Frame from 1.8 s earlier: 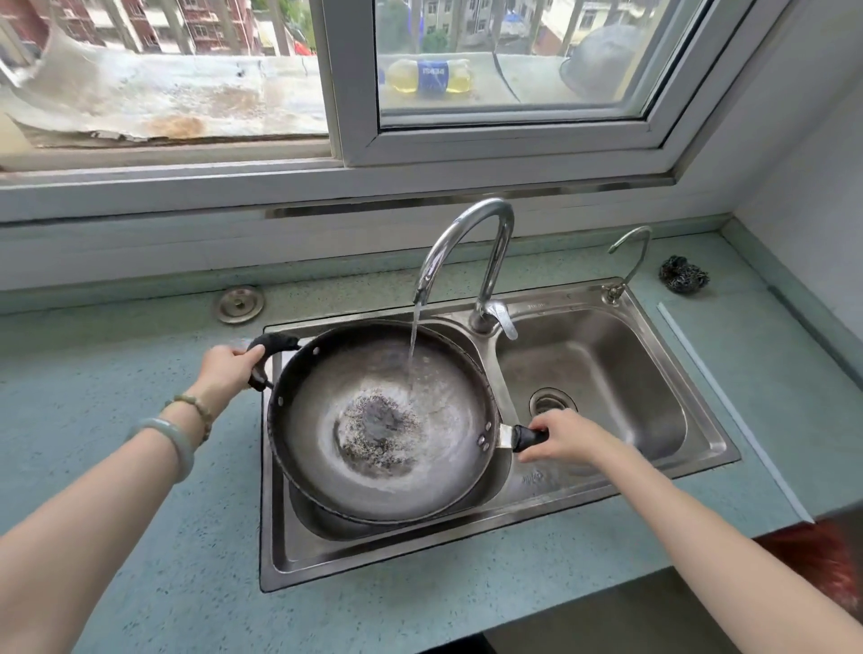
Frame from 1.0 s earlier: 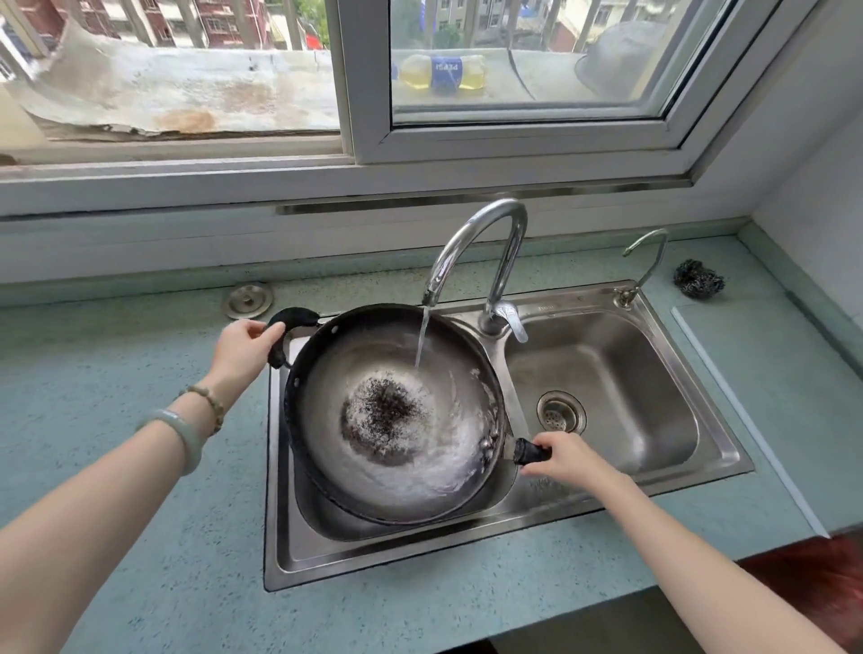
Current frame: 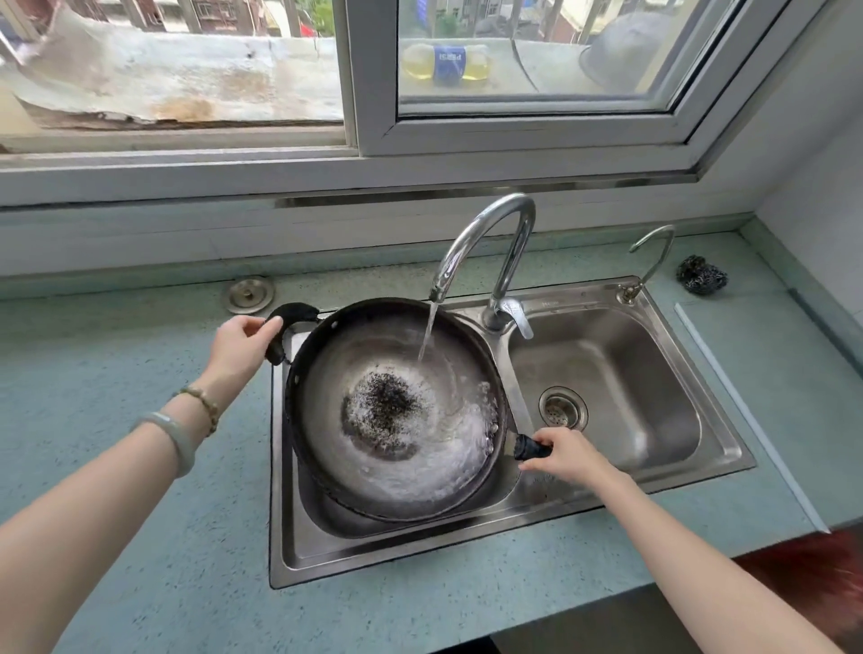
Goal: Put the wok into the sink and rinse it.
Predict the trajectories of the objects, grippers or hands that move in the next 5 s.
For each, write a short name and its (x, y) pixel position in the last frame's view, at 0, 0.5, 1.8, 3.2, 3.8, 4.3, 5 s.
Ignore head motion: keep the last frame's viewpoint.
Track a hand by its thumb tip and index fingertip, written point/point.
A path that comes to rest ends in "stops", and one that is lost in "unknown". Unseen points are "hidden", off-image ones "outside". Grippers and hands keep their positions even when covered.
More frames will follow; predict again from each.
dark wok with black handles: (395, 409) (406, 415) (400, 401) (398, 422) (393, 403) (409, 400) (401, 426)
left hand: (278, 319)/(275, 328) (269, 370)/(272, 390) (279, 328)/(278, 337) (275, 358)/(263, 378) (269, 309)/(270, 334) (269, 360)/(271, 375) (275, 360)/(263, 375)
right hand: (517, 469)/(537, 460) (548, 431)/(567, 419) (524, 458)/(534, 440) (547, 437)/(566, 422) (519, 458)/(525, 440) (554, 410)/(557, 388) (553, 441)/(551, 420)

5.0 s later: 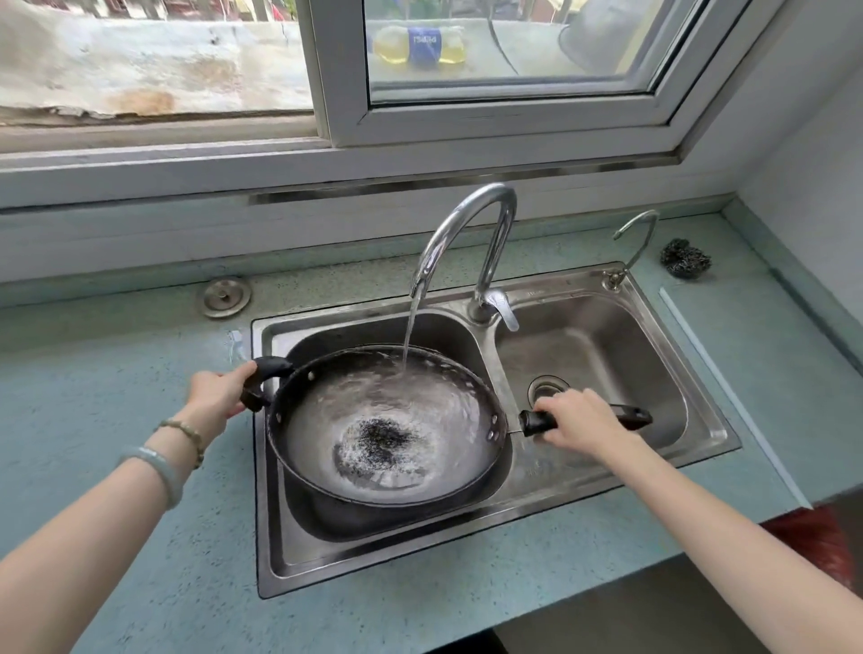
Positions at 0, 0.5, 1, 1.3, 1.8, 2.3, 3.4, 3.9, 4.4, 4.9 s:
dark wok with black handles: (387, 426) (383, 420) (397, 417) (397, 416) (395, 389) (387, 395) (404, 402) (419, 400) (443, 401) (473, 404)
left hand: (254, 364)/(241, 380) (254, 346)/(248, 353) (252, 344)/(279, 365) (272, 360)/(286, 362) (270, 326)/(282, 353) (266, 336)/(269, 363) (280, 356)/(286, 362) (300, 346)/(304, 359) (325, 342)/(328, 356) (354, 335)/(356, 350)
right hand: (542, 433)/(539, 412) (534, 451)/(554, 449) (530, 477)/(549, 474) (528, 489)/(547, 489) (521, 457)/(535, 457) (514, 440)/(525, 438) (534, 445)/(550, 453) (549, 434)/(560, 439) (571, 450)/(593, 460) (604, 472)/(614, 478)

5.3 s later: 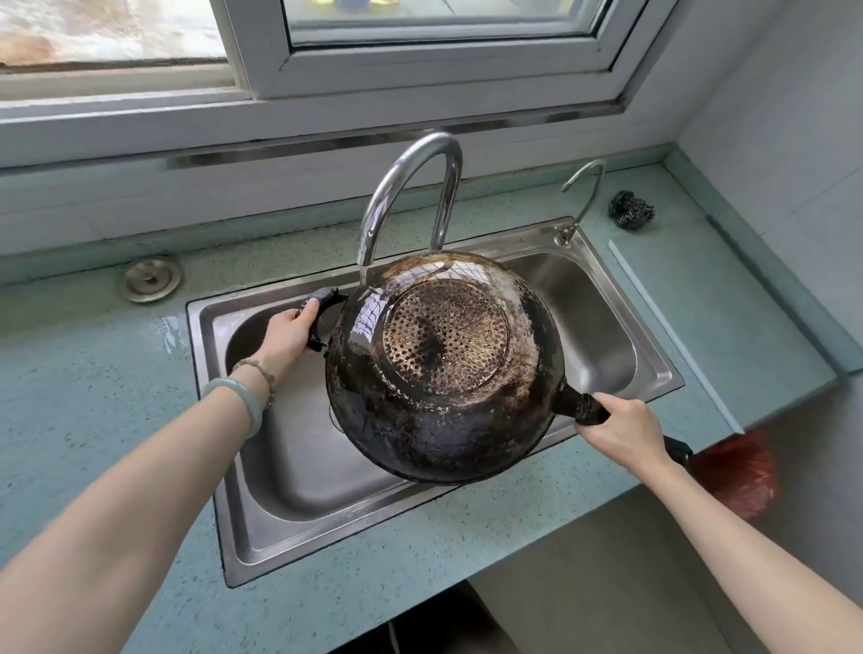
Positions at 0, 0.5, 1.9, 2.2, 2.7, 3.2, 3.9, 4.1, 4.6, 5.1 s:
dark wok with black handles: (445, 367) (447, 365) (333, 373) (319, 364) (313, 352) (321, 351) (338, 360) (343, 365) (353, 360) (353, 342)
left hand: (316, 297)/(320, 323) (319, 291)/(319, 322) (171, 361)/(186, 363) (154, 363)/(170, 372) (145, 361)/(157, 366) (158, 361)/(167, 371) (179, 356)/(192, 357) (186, 356)/(193, 361) (196, 362)/(219, 358) (211, 327)/(219, 353)
right hand: (575, 420)/(595, 431) (579, 419)/(594, 428) (471, 375)/(484, 377) (452, 362)/(459, 360) (434, 352)/(449, 347) (451, 346)/(454, 342) (470, 361)/(473, 358) (473, 367)/(477, 366) (489, 372)/(502, 377) (485, 386)/(491, 392)

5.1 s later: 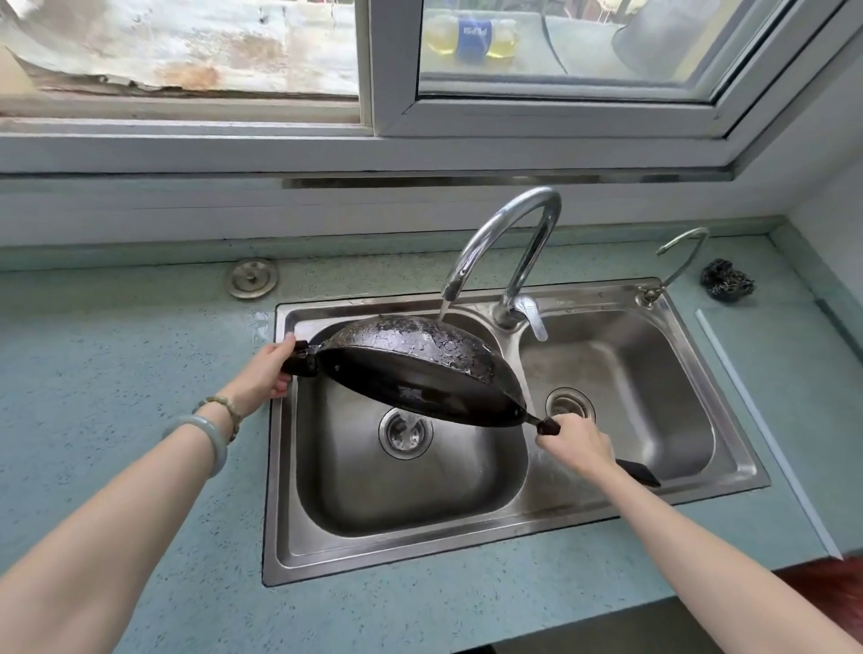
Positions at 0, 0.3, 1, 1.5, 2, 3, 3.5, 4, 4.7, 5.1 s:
dark wok with black handles: (419, 369) (430, 350) (421, 341) (420, 339) (426, 345) (417, 389) (423, 406) (414, 414) (407, 410) (402, 409)
left hand: (295, 332)/(297, 357) (304, 313)/(307, 327) (296, 307)/(297, 314) (303, 318)/(296, 323) (315, 355)/(300, 331) (267, 395)/(283, 361) (292, 360)/(289, 348) (307, 343)/(294, 323) (314, 339)/(300, 327) (306, 344)/(303, 324)
right hand: (543, 440)/(549, 448) (544, 420)/(551, 427) (534, 413)/(544, 420) (543, 405)/(548, 414) (552, 409)/(559, 417) (550, 424)/(560, 434) (549, 481)/(562, 486) (545, 480)/(548, 465) (519, 480)/(530, 462) (510, 463)/(522, 455)

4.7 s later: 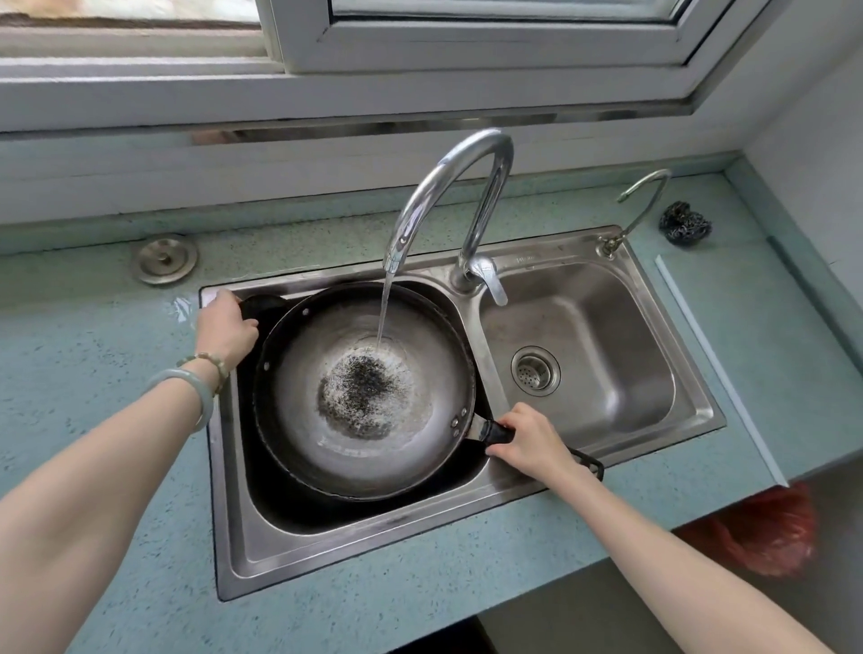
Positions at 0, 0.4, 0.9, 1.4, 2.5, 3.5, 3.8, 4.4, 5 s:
dark wok with black handles: (364, 391) (358, 390) (356, 391) (358, 392) (361, 384) (354, 396) (364, 380) (376, 388) (378, 354)
left hand: (251, 323)/(233, 311) (241, 331)/(236, 307) (241, 343)/(224, 305) (240, 344)/(222, 305) (233, 320)/(229, 334) (205, 327)/(204, 348) (202, 346)/(201, 357) (216, 418)/(195, 389) (206, 388)/(169, 375)
right hand: (486, 451)/(497, 430) (476, 435)/(489, 424) (500, 285)/(493, 299) (497, 310)/(497, 310) (508, 417)/(535, 409) (511, 420)/(531, 406) (523, 396)/(539, 374) (522, 436)/(541, 425) (547, 416)/(553, 407)

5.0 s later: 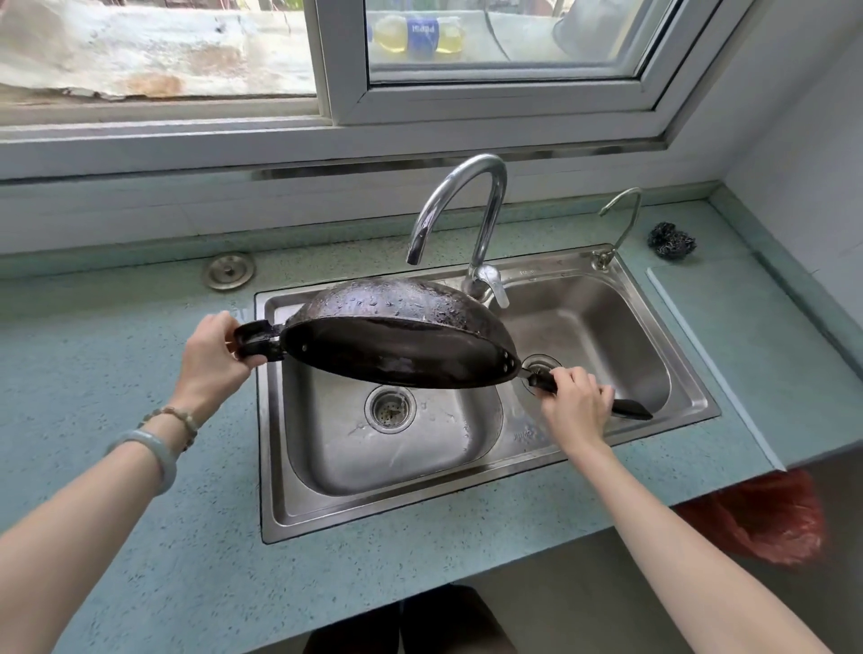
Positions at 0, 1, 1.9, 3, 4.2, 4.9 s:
dark wok with black handles: (401, 336) (404, 290) (399, 310) (386, 329) (378, 348) (376, 352)
left hand: (262, 361)/(238, 345) (227, 314)/(194, 290) (227, 340)/(196, 318) (224, 372)/(190, 356) (219, 398)/(187, 380) (216, 390)/(191, 365)
right hand: (547, 396)/(552, 387) (578, 368)/(601, 373) (569, 377)/(585, 379) (564, 398)/(569, 395) (548, 389)/(559, 388) (539, 394)/(553, 394)

